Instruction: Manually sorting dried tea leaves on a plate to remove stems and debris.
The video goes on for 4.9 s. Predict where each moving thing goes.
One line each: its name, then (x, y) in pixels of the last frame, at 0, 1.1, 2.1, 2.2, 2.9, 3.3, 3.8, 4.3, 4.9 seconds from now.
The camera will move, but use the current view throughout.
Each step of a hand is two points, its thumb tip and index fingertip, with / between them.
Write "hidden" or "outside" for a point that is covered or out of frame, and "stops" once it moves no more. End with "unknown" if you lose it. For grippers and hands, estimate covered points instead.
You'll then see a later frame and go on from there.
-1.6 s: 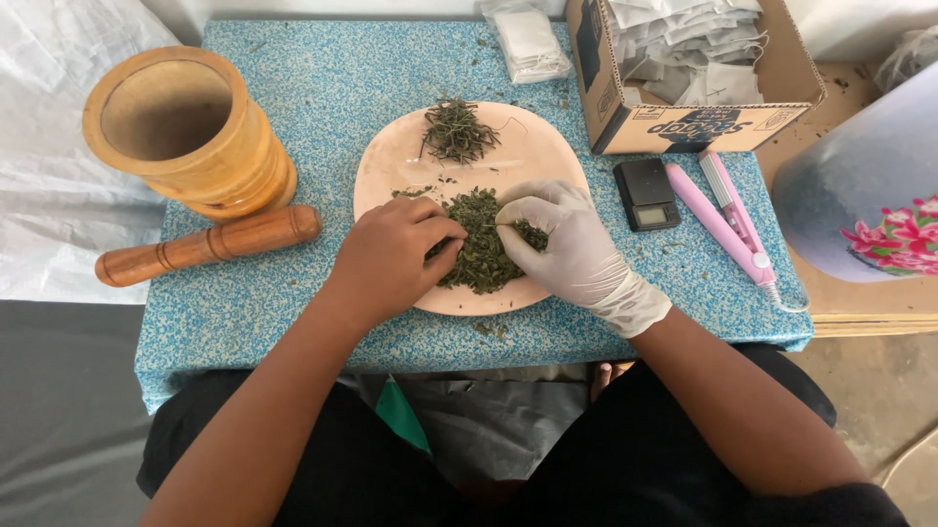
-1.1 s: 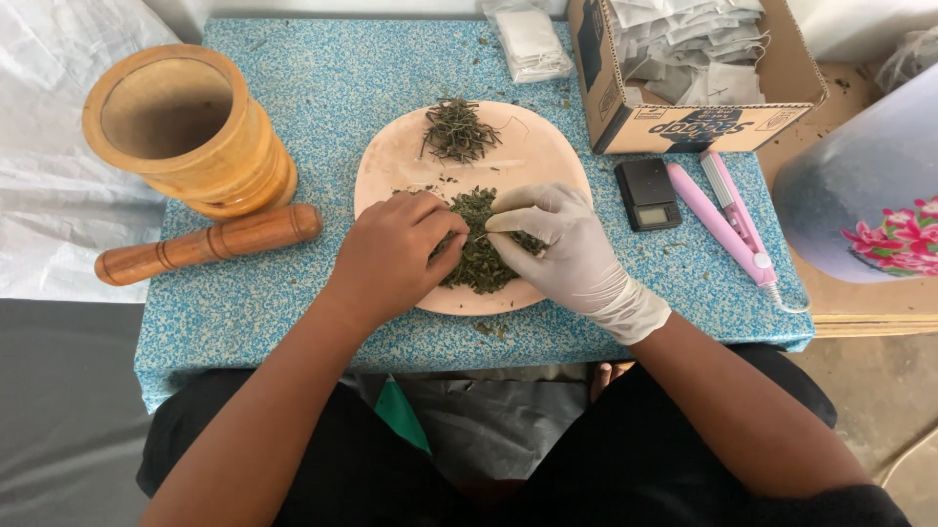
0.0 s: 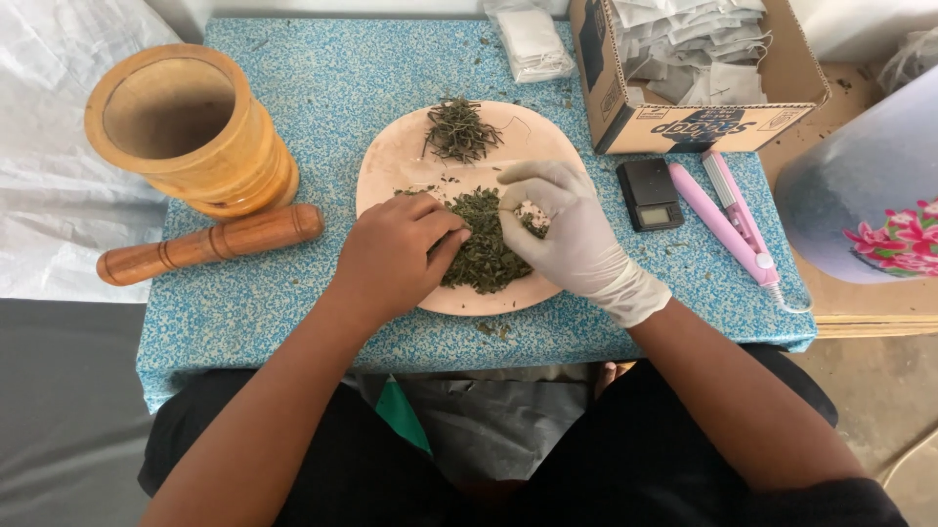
left hand: (461, 231)/(460, 229) (468, 232)/(466, 231) (468, 228)/(471, 220) (462, 224)/(468, 215) (472, 257)/(466, 219) (488, 288)/(462, 184) (485, 282)/(467, 201) (465, 274)/(462, 214) (462, 236)/(472, 210)
right hand: (504, 215)/(503, 210) (475, 161)/(468, 159) (494, 229)/(492, 225) (497, 227)/(493, 222) (466, 107)/(468, 107) (482, 145)/(466, 136) (521, 218)/(496, 191) (511, 268)/(497, 211) (516, 264)/(495, 214)

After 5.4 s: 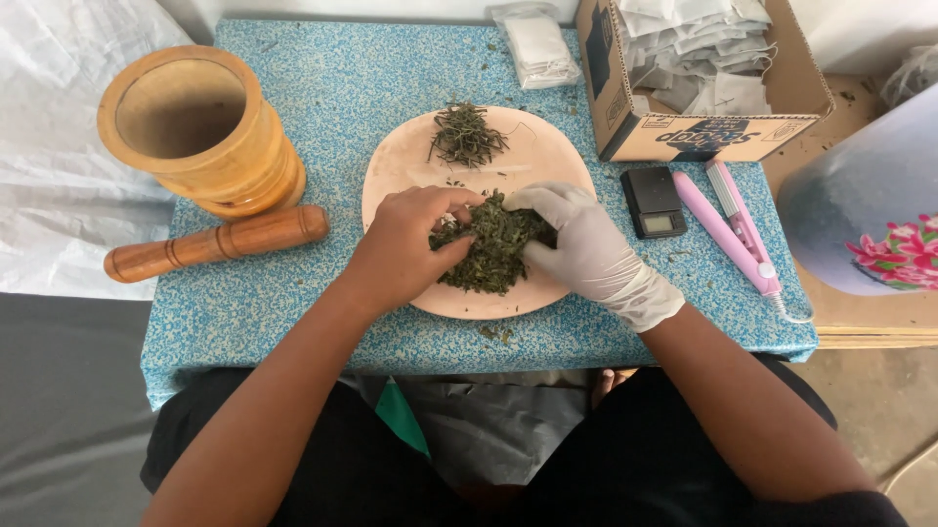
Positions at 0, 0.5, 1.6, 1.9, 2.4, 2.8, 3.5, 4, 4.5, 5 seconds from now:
left hand: (467, 240)/(480, 202) (462, 239)/(479, 223) (471, 244)/(483, 185) (469, 240)/(477, 176) (473, 244)/(477, 180) (467, 236)/(477, 210) (465, 232)/(480, 203) (461, 234)/(453, 150) (474, 230)/(461, 144) (456, 239)/(494, 179)
right hand: (532, 245)/(510, 204) (513, 260)/(499, 215) (493, 240)/(481, 224) (499, 239)/(491, 225) (499, 238)/(493, 228) (502, 233)/(502, 228) (498, 184)/(500, 180) (486, 123)/(479, 116) (495, 223)/(485, 219) (508, 229)/(505, 221)

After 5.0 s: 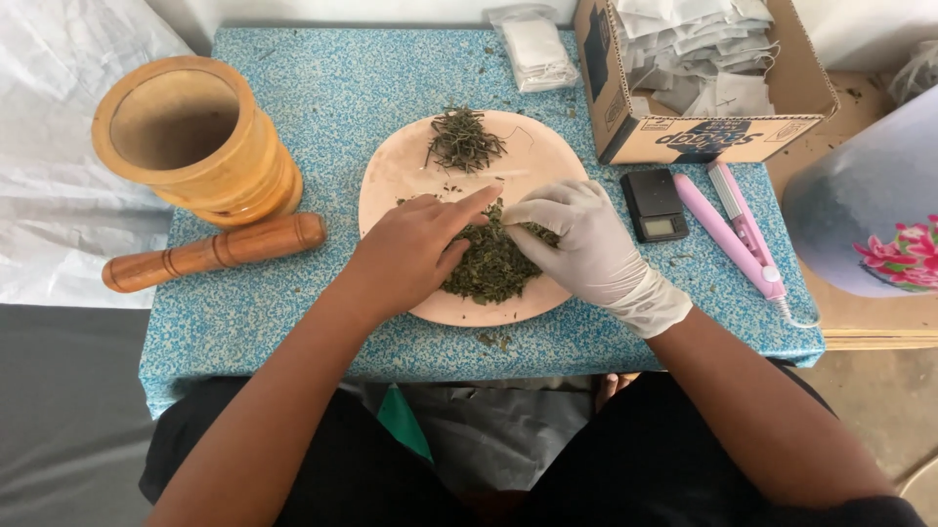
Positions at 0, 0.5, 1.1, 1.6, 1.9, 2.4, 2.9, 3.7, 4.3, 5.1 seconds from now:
left hand: (460, 241)/(498, 181) (471, 242)/(481, 233) (470, 241)/(480, 232) (478, 232)/(479, 226) (471, 239)/(468, 229) (468, 240)/(465, 217) (456, 213)/(473, 204) (484, 206)/(485, 200) (455, 213)/(476, 134) (461, 203)/(452, 110)
right hand: (512, 231)/(509, 223) (507, 237)/(501, 232) (502, 238)/(499, 233) (504, 226)/(500, 221) (504, 157)/(501, 165) (481, 119)/(481, 122) (507, 174)/(501, 163) (506, 210)/(501, 199) (491, 168)/(490, 161) (491, 191)/(471, 184)

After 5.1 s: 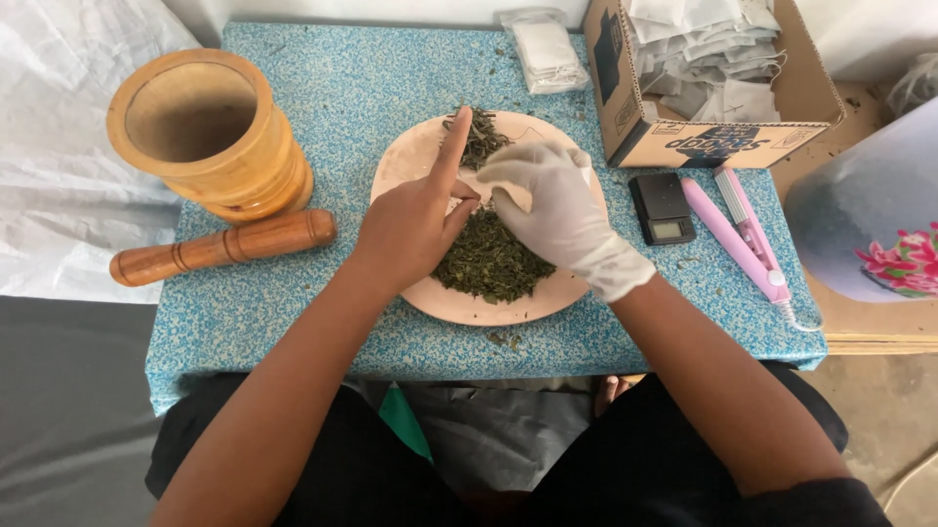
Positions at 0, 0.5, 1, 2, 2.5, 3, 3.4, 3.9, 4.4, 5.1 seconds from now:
left hand: (466, 203)/(459, 110) (480, 208)/(447, 115) (469, 210)/(451, 136) (470, 225)/(504, 171) (476, 217)/(489, 211) (479, 217)/(482, 220) (477, 213)/(483, 219) (478, 204)/(489, 208) (476, 206)/(485, 206) (487, 217)/(490, 210)
right hand: (497, 192)/(476, 184) (502, 209)/(496, 204) (508, 207)/(510, 206) (522, 212)/(520, 203) (521, 211)/(517, 202) (520, 218)/(511, 208) (518, 219)/(509, 208) (507, 218)/(506, 209) (516, 209)/(515, 206) (505, 216)/(503, 210)

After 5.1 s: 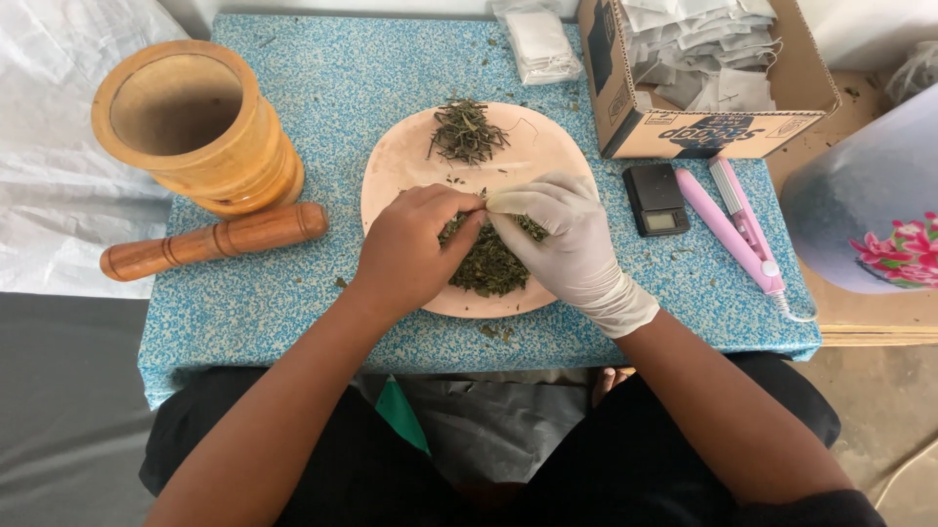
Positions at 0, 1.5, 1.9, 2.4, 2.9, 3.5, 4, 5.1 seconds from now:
left hand: (477, 209)/(480, 203) (432, 218)/(451, 187) (410, 233)/(453, 184) (423, 236)/(450, 205) (456, 232)/(456, 211) (451, 220)/(462, 207) (457, 232)/(461, 225) (485, 281)/(485, 238)
right hand: (496, 208)/(493, 202) (477, 117)/(463, 106) (550, 217)/(511, 211) (539, 241)/(511, 221) (504, 288)/(496, 230) (514, 247)/(502, 206) (515, 261)/(509, 207) (513, 250)/(508, 229)

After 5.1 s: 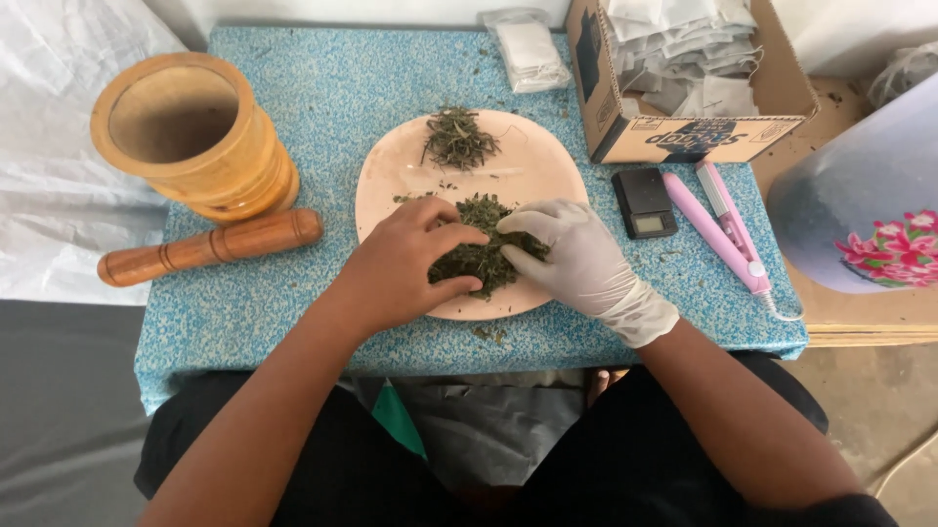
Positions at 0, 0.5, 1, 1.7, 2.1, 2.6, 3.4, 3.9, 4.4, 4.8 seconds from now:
left hand: (481, 282)/(481, 240) (468, 247)/(468, 246) (468, 229)/(477, 229) (473, 223)/(481, 220) (438, 215)/(458, 194) (416, 232)/(446, 196) (422, 246)/(429, 238) (437, 221)/(447, 211) (428, 207)/(453, 190) (424, 205)/(450, 191)
right hand: (509, 252)/(504, 231) (510, 249)/(502, 232) (503, 231)/(499, 221) (496, 222)/(495, 220) (492, 149)/(488, 149) (479, 128)/(453, 118) (506, 206)/(498, 194) (511, 201)/(507, 193) (512, 207)/(510, 201) (516, 209)/(512, 204)

